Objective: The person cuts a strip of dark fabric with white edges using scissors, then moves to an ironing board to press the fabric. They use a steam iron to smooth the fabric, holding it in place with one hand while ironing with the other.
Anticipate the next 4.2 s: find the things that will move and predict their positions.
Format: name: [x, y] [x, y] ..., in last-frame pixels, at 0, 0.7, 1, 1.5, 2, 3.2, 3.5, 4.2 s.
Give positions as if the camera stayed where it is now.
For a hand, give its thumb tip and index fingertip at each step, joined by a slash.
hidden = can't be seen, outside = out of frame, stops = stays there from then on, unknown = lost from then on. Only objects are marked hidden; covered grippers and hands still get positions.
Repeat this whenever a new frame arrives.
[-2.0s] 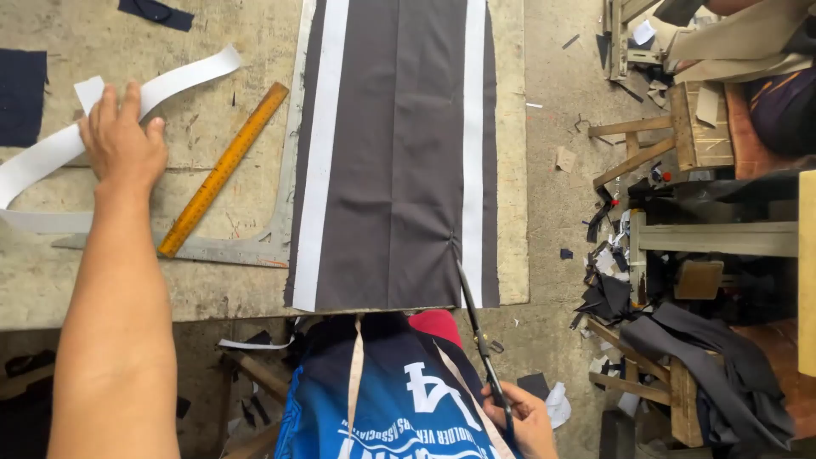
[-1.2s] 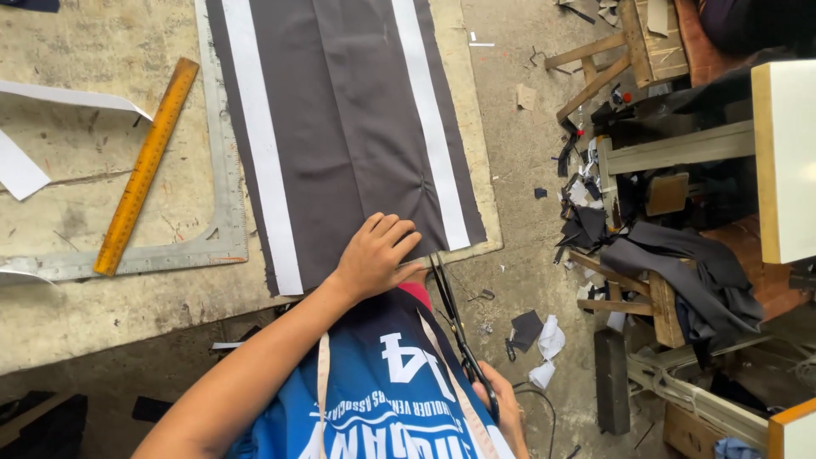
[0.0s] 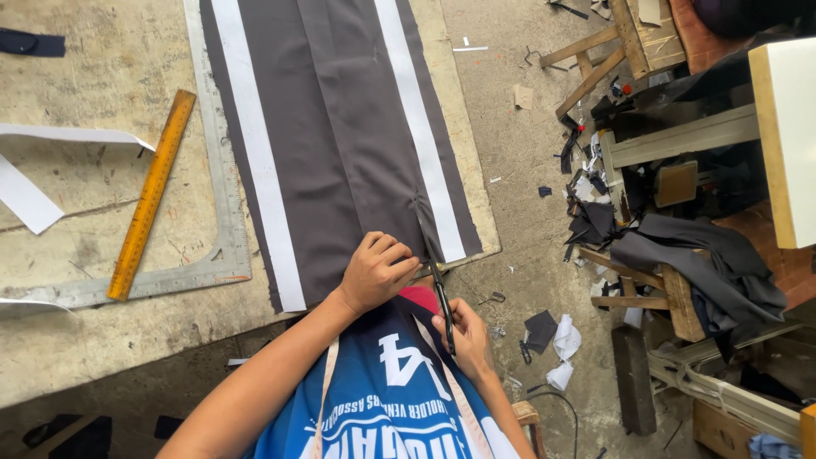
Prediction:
black tailor scissors: [437, 283] [423, 220] [418, 190] [410, 148] [410, 115] [384, 22] outside [552, 176]
long dark gray fabric strip: [439, 128] [439, 128] [439, 128] [439, 128] [439, 128] [439, 128] [439, 128] [410, 63]
straight white interfacing strip: [420, 128] [420, 128] [420, 128] [420, 128] [420, 128] [420, 128] [420, 128] [406, 43]
left hand: [419, 256]/[409, 265] [418, 260]/[415, 263] [419, 262]/[416, 263] [421, 260]/[418, 263] [427, 256]/[419, 258] [425, 250]/[418, 252] [423, 254]/[415, 257] [384, 116]/[384, 95]
right hand: [435, 316]/[442, 322] [414, 269]/[419, 272] [412, 235]/[416, 242] [403, 194]/[406, 203] [401, 157]/[424, 167] [375, 61]/[397, 72] [365, 32]/[391, 38] [535, 226]/[533, 221]

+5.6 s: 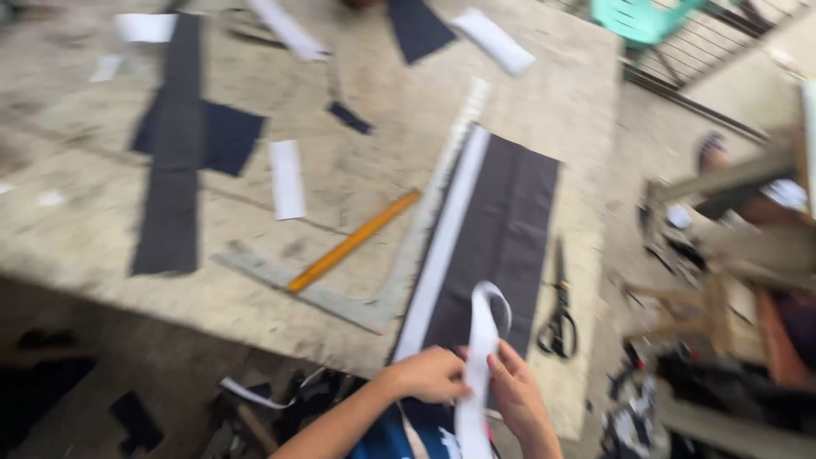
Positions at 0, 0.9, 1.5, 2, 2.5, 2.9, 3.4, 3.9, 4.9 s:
curled white interfacing strip: [481, 347] [438, 267] stops
long dark gray fabric strip: [175, 147] [295, 267] [504, 237] [692, 352] [665, 432] [614, 442] [615, 442] [598, 424] [576, 417]
straight white interfacing strip: hidden [252, 284] [482, 247] [677, 338] [691, 425] [665, 448] [693, 456] [693, 438] [689, 386]
navy rectangular fabric scrap: [214, 135] [214, 135] [588, 162] [610, 227] stops
left hand: [466, 393]/[458, 397] [357, 343]/[366, 334] [437, 370]/[455, 342] [569, 381]/[589, 380] [623, 405]/[631, 390] [604, 414]/[623, 413] [597, 430]/[615, 406] [613, 425]/[599, 382] [573, 324]/[576, 325]
right hand: [489, 358]/[475, 343] [422, 282]/[381, 309] [516, 186]/[531, 140] [778, 270]/outside [609, 420]/[609, 401] [573, 426]/[589, 408] [595, 443]/[585, 445] [579, 425]/[581, 441] [577, 458]/outside

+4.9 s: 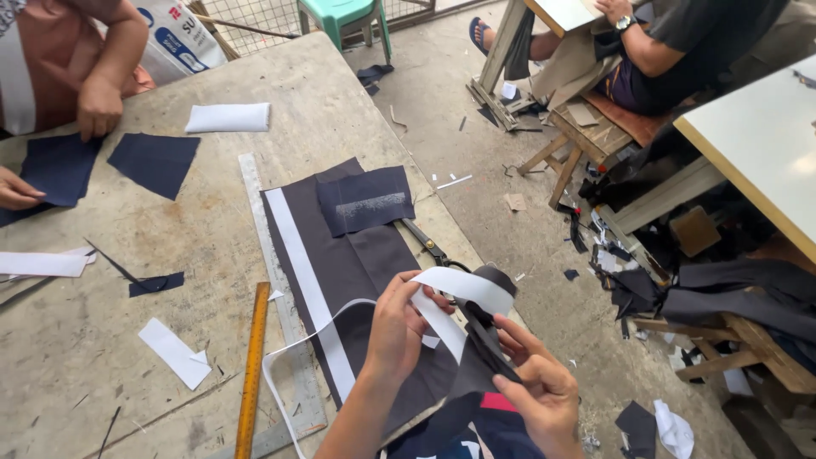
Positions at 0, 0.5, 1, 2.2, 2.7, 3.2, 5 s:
long dark gray fabric strip: [482, 342] [634, 342] [688, 305] hidden hidden hidden hidden
straight white interfacing strip: [444, 291] [443, 282] [318, 312] [427, 347] [453, 353] [401, 308] [394, 300]
left hand: [420, 280]/[424, 277] [363, 275]/[371, 261] [296, 286]/[320, 282] [330, 281]/[336, 282] [290, 277]/[295, 270] [227, 301]/[238, 310] [258, 327]/[270, 326]
right hand: [498, 374]/[523, 392] [749, 366]/[746, 349] [739, 320]/[729, 320] [550, 440]/[537, 429] [646, 438]/[614, 402] [585, 315]/[583, 321] [530, 304]/[525, 307]

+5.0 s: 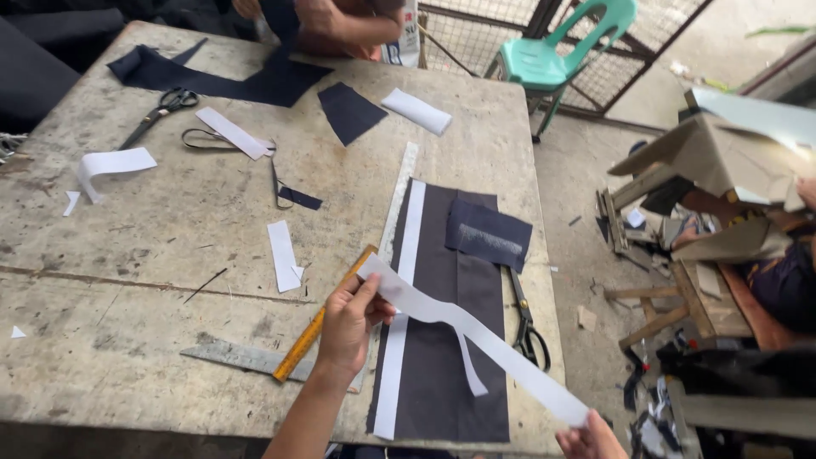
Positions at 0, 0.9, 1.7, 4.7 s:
straight white interfacing strip: [474, 329] [431, 412] hidden hidden
left hand: [376, 277]/[384, 283] [426, 430]/[414, 423] [345, 327]/[339, 291] outside
right hand: [584, 417]/[574, 416] [458, 431]/[446, 414] [523, 403]/[519, 391] outside

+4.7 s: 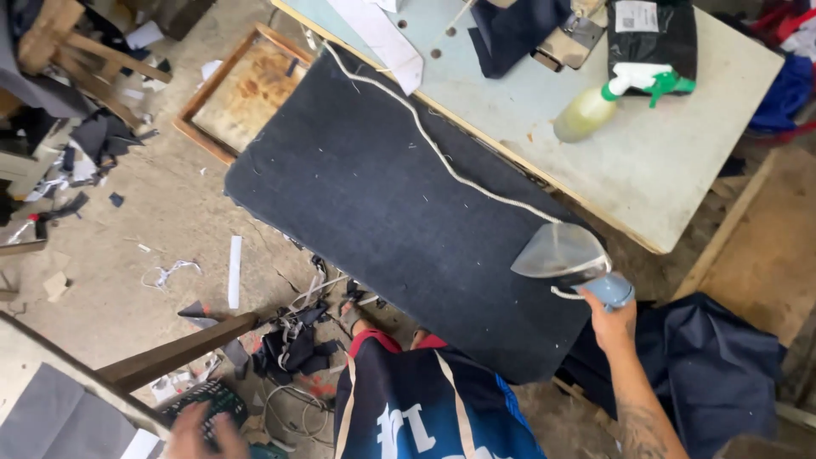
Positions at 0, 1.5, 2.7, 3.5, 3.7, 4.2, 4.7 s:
blue and silver iron: [574, 261] [473, 243] [475, 244] [475, 237] [478, 305] [474, 252] [552, 350]
small crumpled white cloth: hidden outside [473, 187] [377, 139] [361, 176] [353, 193] [351, 191]
left hand: [240, 405]/[228, 392] [406, 14]/[406, 3] [465, 184]/[467, 185] [371, 144]/[373, 140] [358, 182]/[356, 177] [360, 205]/[351, 203] [357, 200]/[348, 196]
right hand: [582, 284]/[618, 276] [486, 256]/[505, 252] [478, 254]/[496, 254] [476, 251]/[489, 258] [479, 308]/[493, 313] [467, 258]/[480, 254] [570, 372]/[564, 364]

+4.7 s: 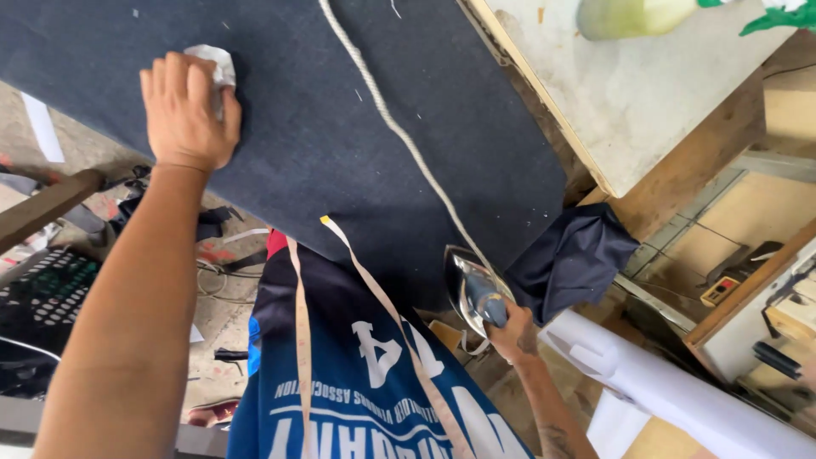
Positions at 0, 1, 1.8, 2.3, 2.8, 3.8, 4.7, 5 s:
blue and silver iron: [477, 293] [471, 226] [488, 235] [526, 255] [544, 281] [554, 271] [541, 207] [544, 194]
small crumpled white cloth: [213, 66] [214, 61] [203, 71] [213, 70] [267, 123] [354, 210] [347, 205] [347, 208]
right hand: [489, 321]/[485, 308] [491, 260]/[499, 240] [493, 285]/[487, 235] [534, 275]/[540, 278] [542, 290]/[557, 296] [554, 282]/[570, 286] [544, 230]/[543, 193] [549, 223]/[547, 191]

